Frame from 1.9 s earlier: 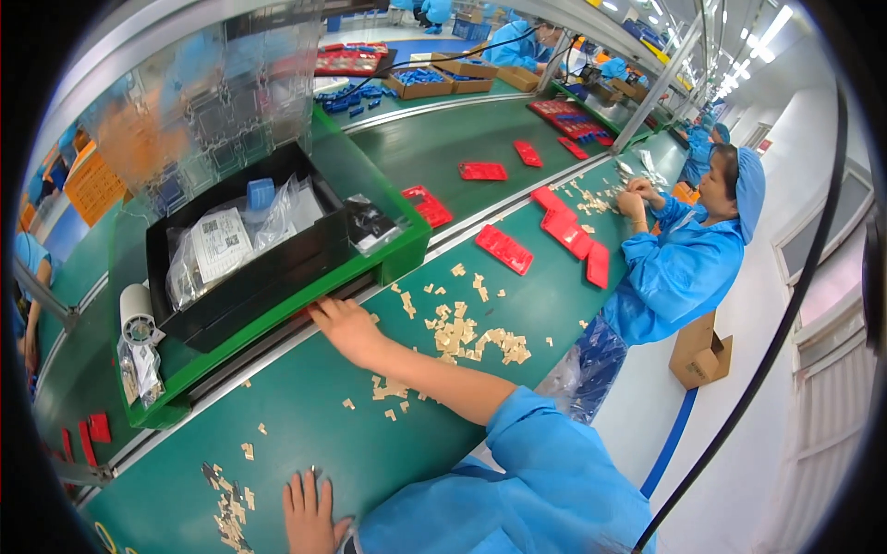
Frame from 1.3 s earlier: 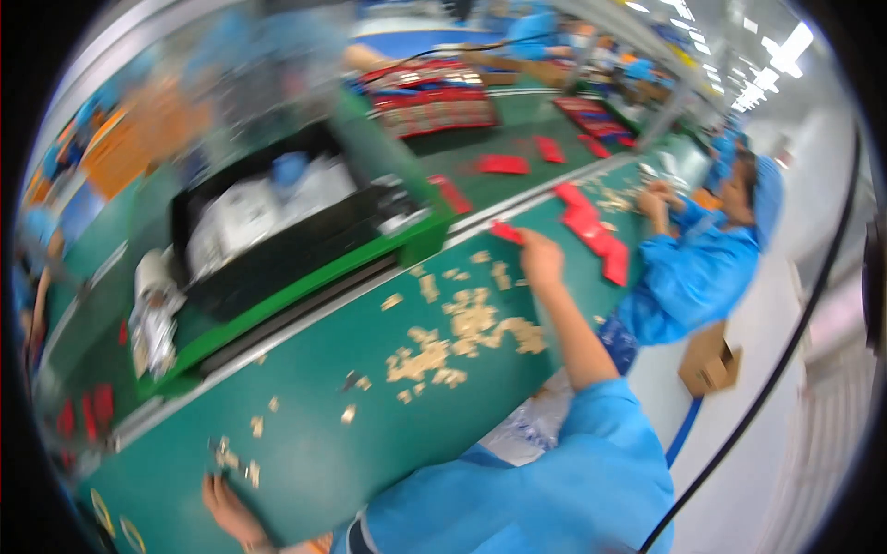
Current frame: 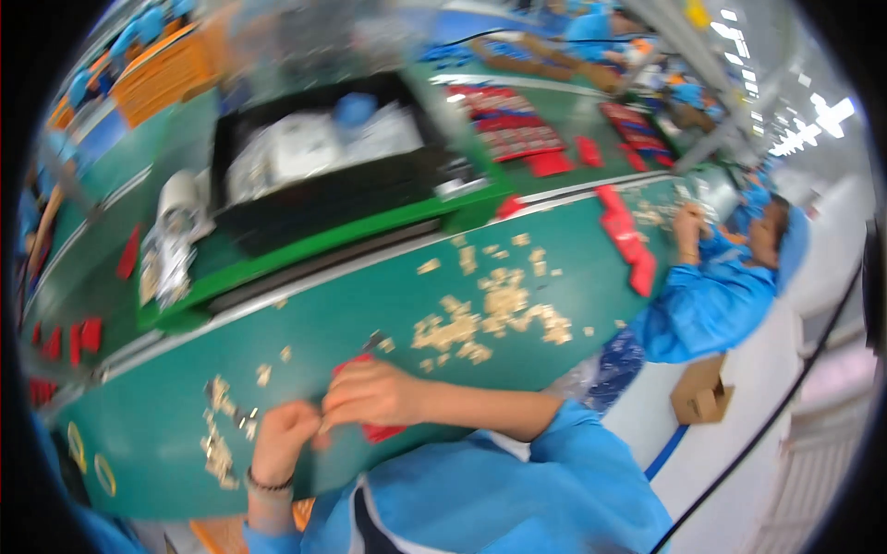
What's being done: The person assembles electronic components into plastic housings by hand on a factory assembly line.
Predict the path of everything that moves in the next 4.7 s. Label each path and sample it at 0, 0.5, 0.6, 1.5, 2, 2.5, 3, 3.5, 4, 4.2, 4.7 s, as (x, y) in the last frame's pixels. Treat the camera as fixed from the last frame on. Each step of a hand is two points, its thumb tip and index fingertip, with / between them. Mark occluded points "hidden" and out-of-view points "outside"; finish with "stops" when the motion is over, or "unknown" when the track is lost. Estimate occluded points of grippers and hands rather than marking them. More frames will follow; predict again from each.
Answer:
small black adhesive strip: hidden hidden hidden (322, 372) (350, 364) (349, 366) (345, 367) (360, 367) (375, 368) (375, 368) hidden
left hand: (313, 421)/(322, 425) (335, 405)/(329, 405) (338, 409)/(333, 408) (332, 376)/(327, 365) (365, 406)/(361, 387) (372, 407)/(365, 388) (373, 405)/(365, 384) (379, 392)/(369, 360) (371, 409)/(357, 375) (369, 454)/(374, 426) (331, 348)/(336, 316)
right hand: (343, 423)/(332, 419) (351, 400)/(334, 393) (356, 404)/(342, 400) (406, 381)/(404, 368) (367, 357)/(371, 358) (365, 359)/(371, 360) (366, 362)/(367, 357) (396, 369)/(387, 361) (453, 331)/(446, 316) (509, 284)/(507, 274) (443, 324)/(440, 319)

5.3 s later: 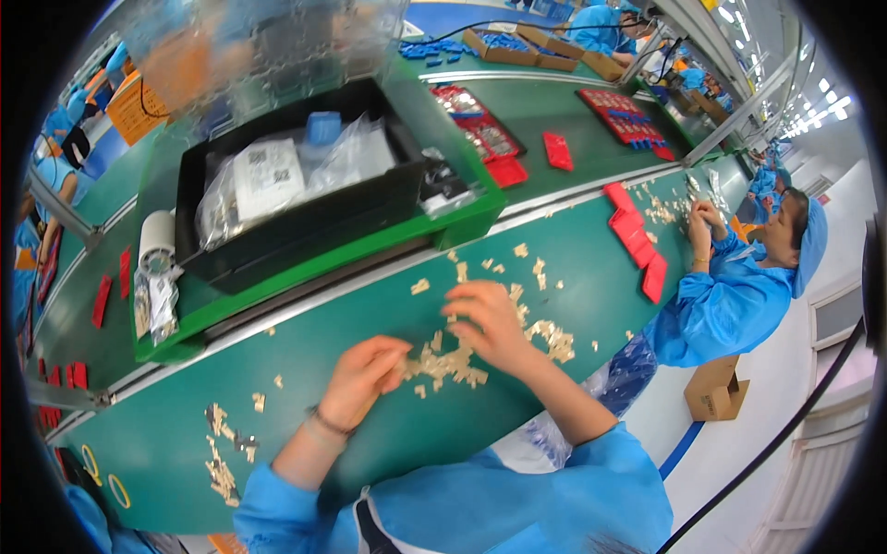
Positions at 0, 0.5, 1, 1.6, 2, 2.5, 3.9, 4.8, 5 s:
red plastic housing: (557, 150) (559, 176) (374, 417) (357, 427) (357, 427) (357, 427) (380, 437) stops
small black adhesive strip: hidden (330, 413) (347, 397) (407, 461) (388, 419) (410, 432) (414, 368) (371, 399) (373, 397)
left hand: (396, 354)/(410, 352) (318, 409)/(317, 403) (341, 411)/(347, 405) (390, 468)/(394, 470) (383, 434)/(380, 430) (393, 444)/(392, 437) (391, 454)/(388, 422) (387, 445)/(375, 424) (385, 442)/(374, 422)
right hand: (454, 331)/(451, 321) (546, 191)/(546, 182) (400, 461)/(385, 449) (402, 407)/(396, 409) (396, 423)/(386, 417) (418, 407)/(420, 395) (416, 373)/(411, 366) (373, 394)/(380, 393) (372, 392)/(380, 390)

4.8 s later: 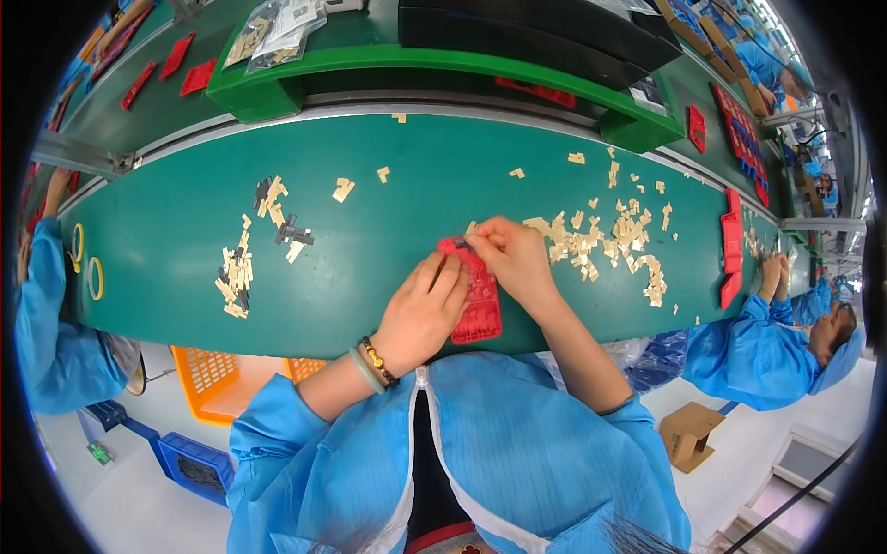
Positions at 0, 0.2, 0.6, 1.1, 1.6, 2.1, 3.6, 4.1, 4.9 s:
red plastic housing: (473, 291) (474, 289) (474, 297) (478, 292) (466, 319) (424, 283) hidden hidden hidden
red plastic housing with black patch: (535, 91) (535, 91) (535, 91) (535, 91) (528, 101) (546, 161) (475, 292) stops
small black adhesive strip: (463, 244) (467, 242) (473, 243) (477, 262) (481, 281) (481, 281) hidden hidden hidden
small black adhesive strip: hidden hidden hidden hidden hidden hidden hidden (428, 251) (464, 275)
left hand: (460, 301)/(465, 269) (462, 296)/(466, 266) (465, 293)/(469, 268) (483, 276)/(479, 237) (442, 354)/(464, 323) (460, 361)/(476, 347) (441, 304)/(444, 301) (433, 265)/(424, 247) (476, 305)/(483, 284)
right hand: (471, 238)/(477, 241) (473, 234)/(480, 238) (479, 260)/(478, 248) (524, 235)/(525, 230) (557, 110)/(539, 85) (577, 212)/(570, 186) (435, 276)/(424, 258) (436, 253)/(436, 233) (547, 235)/(558, 226)

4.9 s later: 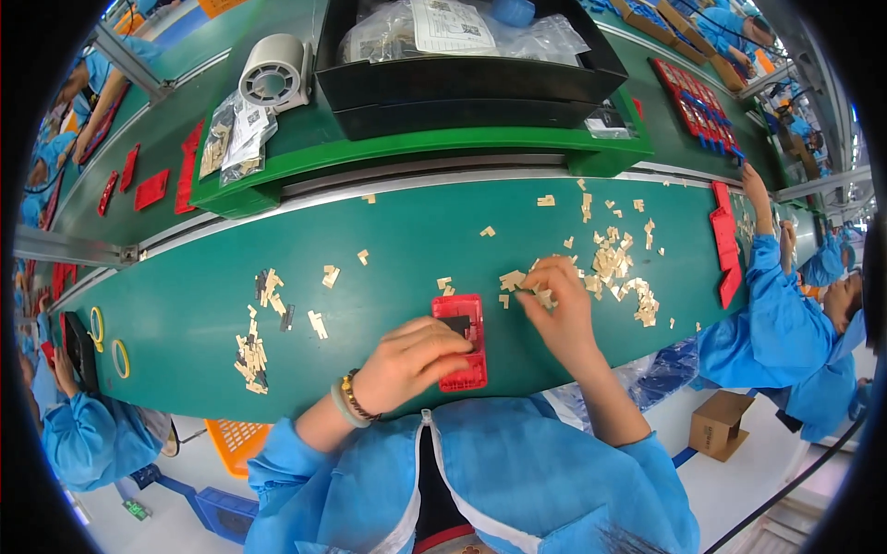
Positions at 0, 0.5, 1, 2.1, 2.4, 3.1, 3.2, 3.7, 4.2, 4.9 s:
red plastic housing with black patch: (460, 342) (460, 342) (459, 347) (466, 343) (466, 346) (472, 347) (467, 344) (460, 347) (435, 246) (303, 184)
red plastic housing: (729, 287) (729, 287) (729, 287) (729, 287) (729, 287) (729, 287) (729, 287) (730, 287) (720, 276) (486, 299)
small black adhesive strip: (445, 343) (467, 352) hidden (460, 302) (456, 303) (471, 298) hidden hidden hidden hidden
left hand: (462, 366)/(464, 348) (453, 366)/(462, 351) (437, 336)/(454, 316) (459, 357)/(463, 330) (459, 357)/(464, 330) (465, 357)/(470, 324) (465, 349)/(466, 306) (459, 346)/(459, 296) (412, 301)/(430, 272) (269, 316)/(268, 315)
right hand: (524, 286)/(533, 276) (469, 366)/(482, 347) (496, 336)/(498, 314) (470, 300)/(471, 300) (467, 302)/(467, 302) (485, 326)/(486, 308) (501, 317)/(502, 303) (710, 288)/(733, 284) (734, 298)/(740, 293) (526, 301)/(527, 275)

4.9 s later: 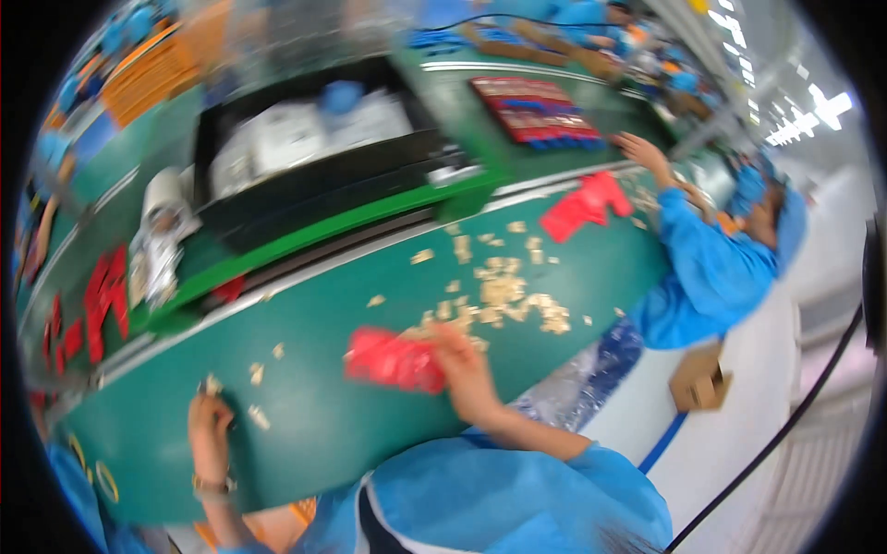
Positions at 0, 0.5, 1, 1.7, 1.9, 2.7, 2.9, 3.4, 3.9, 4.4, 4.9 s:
red plastic housing: (396, 360) (367, 382) (364, 372) (364, 372) (364, 372) (364, 372) (364, 372) (364, 372) (379, 386) stops
small black adhesive strip: (211, 386) (268, 397) (344, 404) hidden hidden (375, 415) (380, 416) (371, 380) (365, 352) stops
left hand: (222, 416)/(220, 415) (329, 414)/(336, 406) (350, 408)/(337, 394) (326, 401)/(327, 397) (353, 399)/(355, 391) (368, 424)/(365, 413) (374, 423)/(370, 415) (344, 381)/(336, 362) (383, 397)/(368, 373) stops
right hand: (434, 351)/(430, 328) (370, 414)/(367, 400) (355, 402)/(348, 401) (341, 400)/(346, 390) (350, 388)/(349, 384) (380, 422)/(381, 406) (390, 423)/(389, 411) (364, 360)/(368, 355) (371, 347)/(377, 347) stops

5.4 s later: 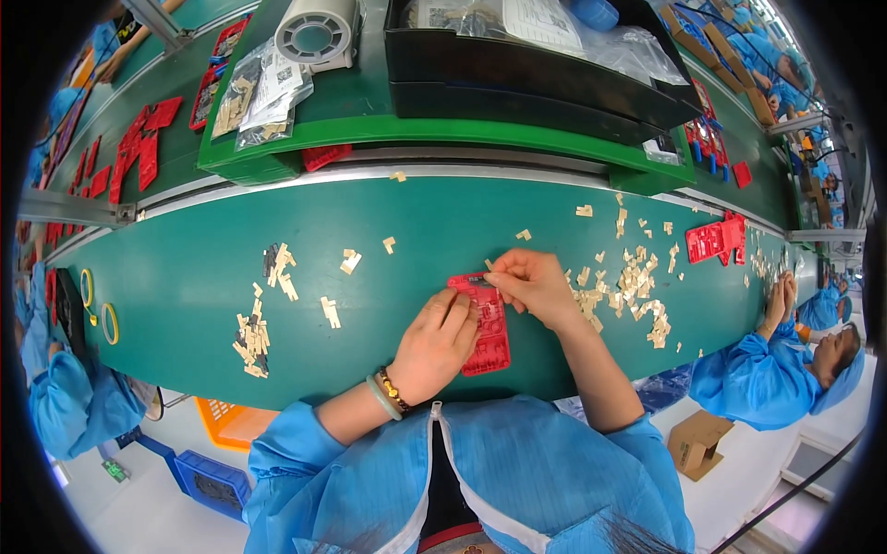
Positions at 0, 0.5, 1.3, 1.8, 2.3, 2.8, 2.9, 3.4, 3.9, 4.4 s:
red plastic housing: (481, 324) (482, 326) (473, 329) (482, 322) (492, 340) hidden hidden hidden hidden hidden
red plastic housing: (707, 242) (707, 242) (707, 242) (704, 234) (707, 235) (618, 279) (548, 322) (458, 324) stops
small black adhesive strip: hidden hidden hidden hidden hidden hidden hidden (393, 293) (478, 318) (495, 354)
left hand: (471, 333)/(473, 307) (469, 334)/(471, 308) (468, 312)/(472, 283) (472, 303)/(478, 273) (487, 332)/(496, 286) (364, 181)/(366, 171) (350, 278)/(356, 266) (388, 302)/(388, 285) (472, 329)/(477, 320) (474, 363)/(489, 346)
right hand: (487, 276)/(492, 280) (481, 279)/(486, 281) (622, 259)/(622, 248) (688, 254)/(690, 231) (720, 251)/(722, 232) (634, 299)/(635, 282) (575, 329)/(564, 319) (478, 365)/(477, 319) (489, 317)/(487, 310) (502, 352)/(516, 334)

